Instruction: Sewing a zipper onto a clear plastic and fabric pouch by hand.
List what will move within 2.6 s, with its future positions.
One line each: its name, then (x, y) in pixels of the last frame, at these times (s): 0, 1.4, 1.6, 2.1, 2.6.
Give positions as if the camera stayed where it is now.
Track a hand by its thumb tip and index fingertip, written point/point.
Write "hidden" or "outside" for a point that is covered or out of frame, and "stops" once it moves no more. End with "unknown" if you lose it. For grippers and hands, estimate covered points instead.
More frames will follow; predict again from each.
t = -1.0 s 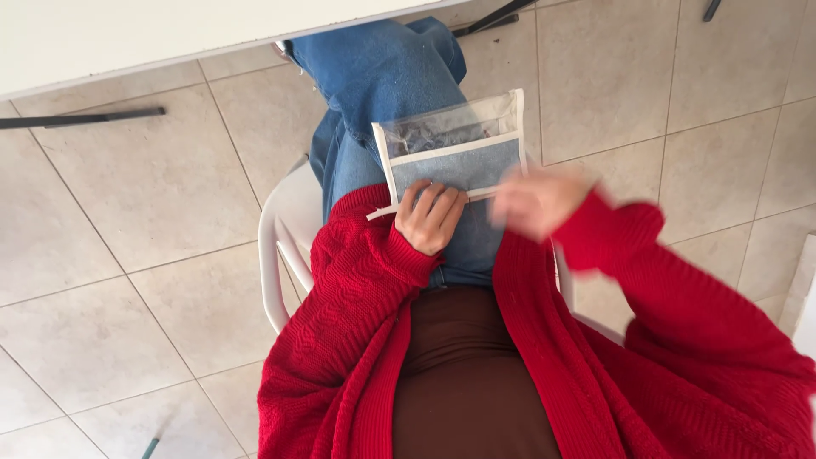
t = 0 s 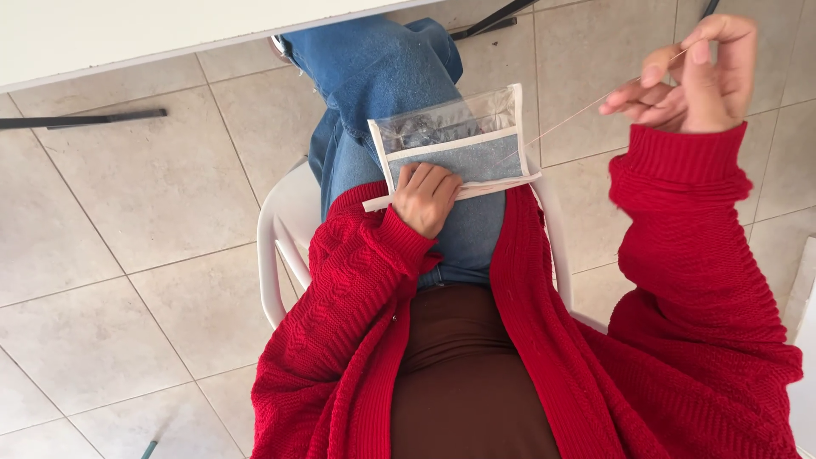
sewing needle with thread: (680, 55) (449, 179) (470, 146) (450, 181) (450, 183)
left hand: (456, 184)/(458, 180) (442, 176)/(438, 179) (441, 180)/(444, 187) stops
right hand: (691, 44)/(696, 39) (455, 176)/(460, 171) (469, 150)/(467, 144) (449, 166)/(455, 176) (451, 167)/(458, 176)

